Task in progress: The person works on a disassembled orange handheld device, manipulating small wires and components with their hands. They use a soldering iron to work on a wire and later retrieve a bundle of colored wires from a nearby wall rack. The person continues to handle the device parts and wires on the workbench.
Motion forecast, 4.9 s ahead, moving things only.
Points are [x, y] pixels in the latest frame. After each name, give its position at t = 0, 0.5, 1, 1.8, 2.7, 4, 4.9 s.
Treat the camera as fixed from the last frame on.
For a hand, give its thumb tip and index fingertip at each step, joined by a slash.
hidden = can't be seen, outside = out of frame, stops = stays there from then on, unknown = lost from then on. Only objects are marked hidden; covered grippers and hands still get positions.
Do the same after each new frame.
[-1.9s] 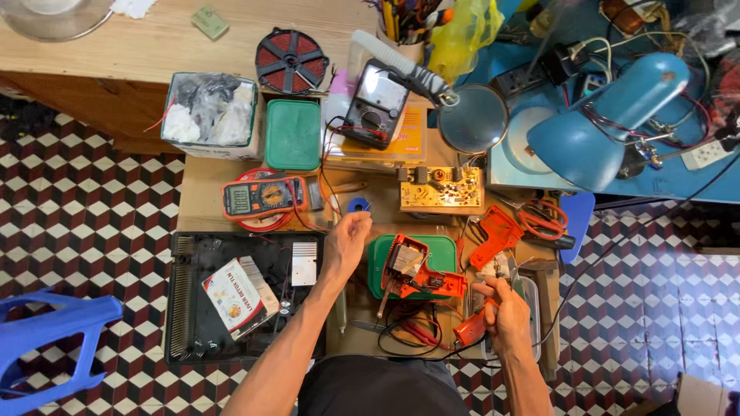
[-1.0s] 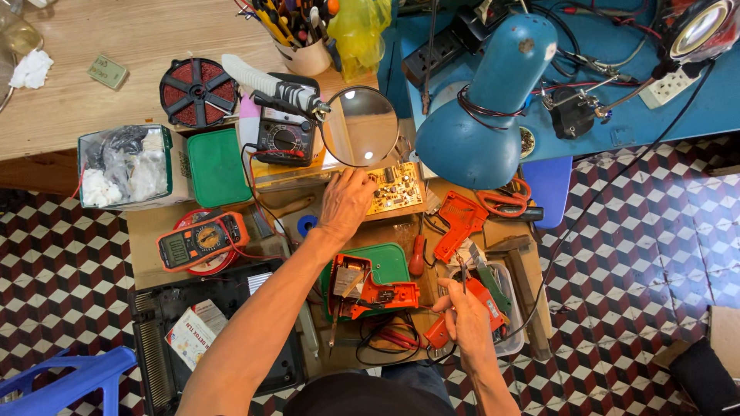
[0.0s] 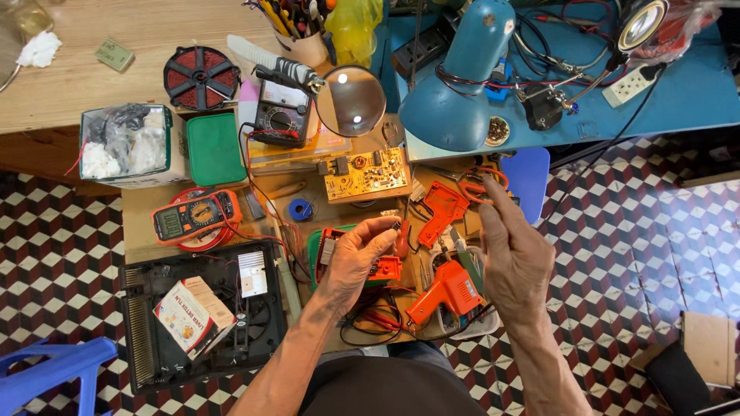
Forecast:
black power cord: [368, 324] [399, 303] [398, 288] [392, 288] [390, 290] [394, 298] [449, 296]
small black ribbed cord sleeve: [397, 226] [394, 226] [393, 215] [396, 215] [400, 217] [422, 223] [429, 227]
left hand: [389, 236]/[396, 221] [378, 216]/[397, 219] [378, 204]/[394, 210] [385, 201]/[398, 212] [392, 205]/[398, 213] [418, 213]/[403, 193] [437, 228]/[431, 224]
right hand: [480, 220]/[486, 189] [434, 223]/[431, 211] [418, 217]/[417, 213] [417, 218]/[415, 219] [424, 225]/[421, 202] [437, 227]/[433, 217] [447, 234]/[441, 220]

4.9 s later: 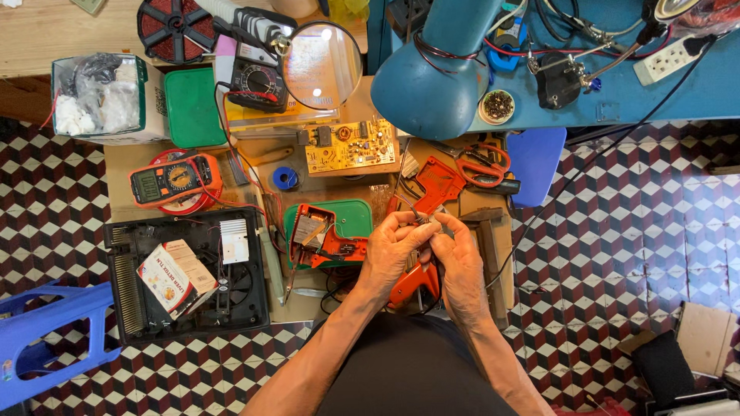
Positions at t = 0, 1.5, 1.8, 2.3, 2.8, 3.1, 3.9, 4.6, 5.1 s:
orange plastic casing half: [437, 184] [437, 184] [437, 184] [427, 196] [428, 187] [465, 181] [497, 229] [502, 228] [513, 220]
black power cord: [430, 303] [394, 300] [369, 294] [373, 293] [376, 294] [390, 276] [398, 330] [403, 337] [417, 320]
small black ribbed cord sleeve: [419, 223] [388, 302] [370, 279] [377, 272] [381, 270] [396, 253] [429, 265] [445, 275] hidden
left hand: [426, 227]/[423, 219] [382, 310]/[389, 299] [367, 288]/[374, 278] [374, 277]/[381, 272] [377, 276]/[383, 270] [393, 260]/[399, 252] [431, 268]/[426, 247] [445, 279]/[445, 269] [454, 271]/[456, 264]
right hand: [436, 235]/[434, 215] [411, 261]/[409, 280] [444, 225]/[442, 225] [443, 177]/[445, 173] [447, 166]/[452, 164] [499, 158]/[506, 158] [531, 192]/[527, 186] [527, 192]/[526, 177] [502, 259]/[482, 250]

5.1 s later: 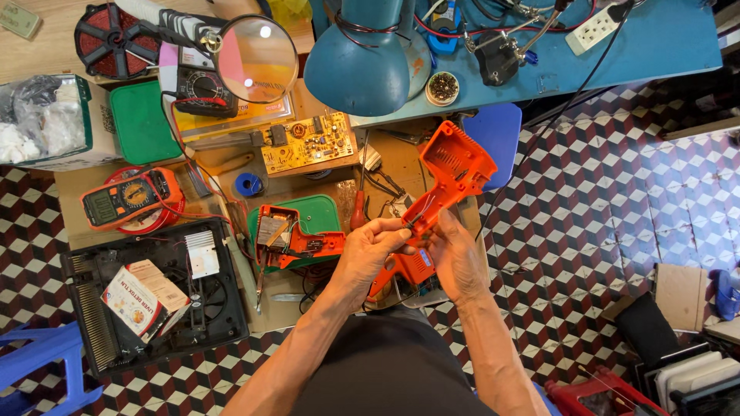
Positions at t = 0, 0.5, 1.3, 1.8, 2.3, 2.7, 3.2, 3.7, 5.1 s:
orange plastic casing half: [451, 173] [439, 166] [425, 143] [423, 142] [414, 139] [419, 144] [415, 142] [420, 142] [421, 153]
black power cord: [375, 285] [361, 271] [357, 253] [355, 259] [377, 264] [377, 263] [376, 266] [379, 223] [365, 259]
left hand: [404, 232]/[407, 227] [389, 220]/[400, 221] [370, 204]/[393, 212] [383, 211]/[396, 210] [389, 212]/[391, 205] [384, 213]/[393, 210] [387, 213]/[391, 209] [394, 218]/[395, 208] [378, 211]/[384, 217]
right hand: [447, 214]/[430, 209] [430, 188]/[413, 197] [413, 174]/[403, 174] [416, 177]/[401, 170] [406, 190]/[395, 180] [412, 190]/[395, 188] [396, 200]/[393, 188] [409, 199]/[401, 190] [414, 179]/[399, 176]

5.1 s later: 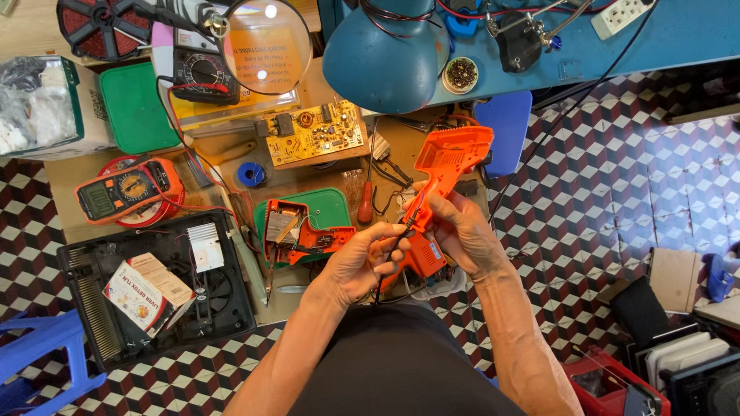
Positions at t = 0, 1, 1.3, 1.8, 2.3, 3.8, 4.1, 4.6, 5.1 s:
orange plastic casing half: [446, 166] [453, 181] [452, 181] [456, 175] [456, 171] [462, 181] [458, 182] [457, 183] [439, 174]
black power cord: [382, 275] [399, 228] [364, 291] [364, 292] [365, 290] [388, 248] [390, 245] [377, 262] [366, 277]
left hand: [395, 225]/[401, 230] [401, 236]/[403, 216] [399, 229]/[403, 218] [395, 232]/[400, 218] [393, 232]/[397, 222] [408, 244]/[402, 224] [409, 240]/[400, 222] [399, 242]/[395, 232] [390, 232]/[402, 232]
right hand: [438, 195]/[418, 188] [432, 195]/[421, 198] [433, 198]/[420, 198] [431, 202]/[417, 198] [428, 206]/[419, 188] [439, 222]/[432, 199] [438, 221]/[429, 201] [432, 221]/[422, 204] [419, 213]/[406, 210]

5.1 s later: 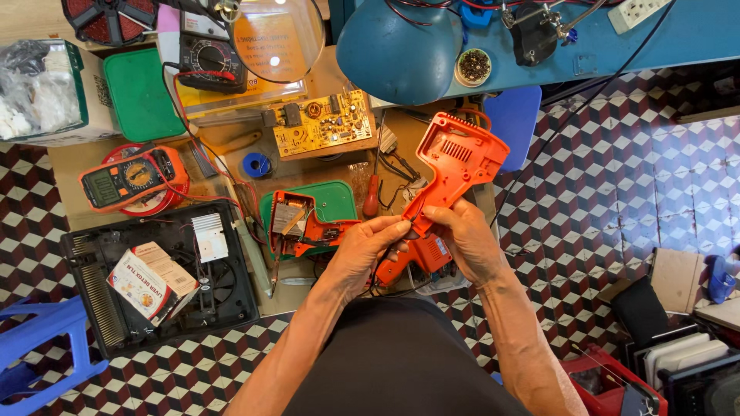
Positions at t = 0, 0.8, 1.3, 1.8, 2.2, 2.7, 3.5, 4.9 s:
orange plastic casing half: [454, 165] [446, 162] [448, 154] [456, 160] [455, 162] [455, 159] [448, 164] [423, 153]
black power cord: [376, 268] [385, 265] [389, 266] [387, 267] [383, 276] [381, 279] [379, 283] [380, 275]
left hand: [402, 224]/[413, 224] [395, 215]/[409, 221] [392, 211]/[404, 212] [396, 209]/[403, 209] [401, 221]/[403, 203] [398, 218]/[401, 201] [407, 221]/[405, 202] [406, 221]/[412, 214]
right hand: [432, 205]/[418, 201] [426, 187]/[419, 190] [419, 180]/[413, 191] [422, 179]/[417, 188] [422, 175]/[415, 188] [422, 180]/[415, 191] [418, 175]/[413, 193] [425, 195]/[414, 195]

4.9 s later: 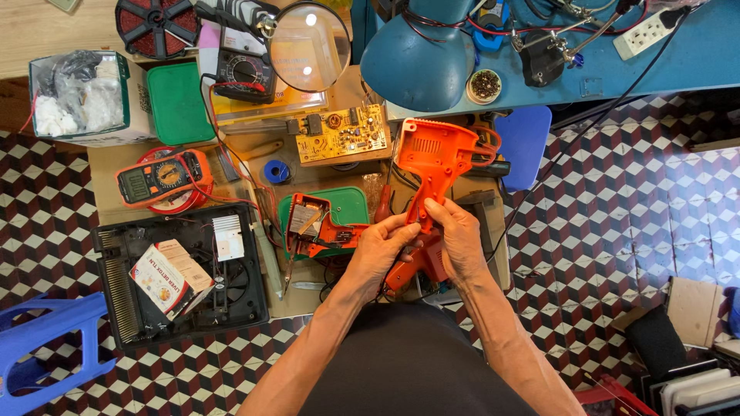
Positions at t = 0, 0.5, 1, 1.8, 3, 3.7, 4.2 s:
orange plastic casing half: [431, 164] [423, 163] [420, 161] [417, 164] [427, 178] [433, 179] [424, 166]
black power cord: [387, 280] [388, 277] [398, 265] [396, 268] [405, 275] [414, 272] [397, 271]
left hand: [413, 227]/[420, 222] [410, 223]/[413, 216] [410, 226]/[416, 213] [412, 225]/[415, 213] [417, 235]/[418, 226] [427, 234]/[424, 226] [421, 206]/[419, 203]
right hand: [432, 204]/[422, 203] [425, 197]/[413, 200] [427, 212]/[418, 197] [418, 203]/[419, 208] [446, 221]/[438, 225] [436, 215]/[437, 215] [430, 187]/[428, 193]

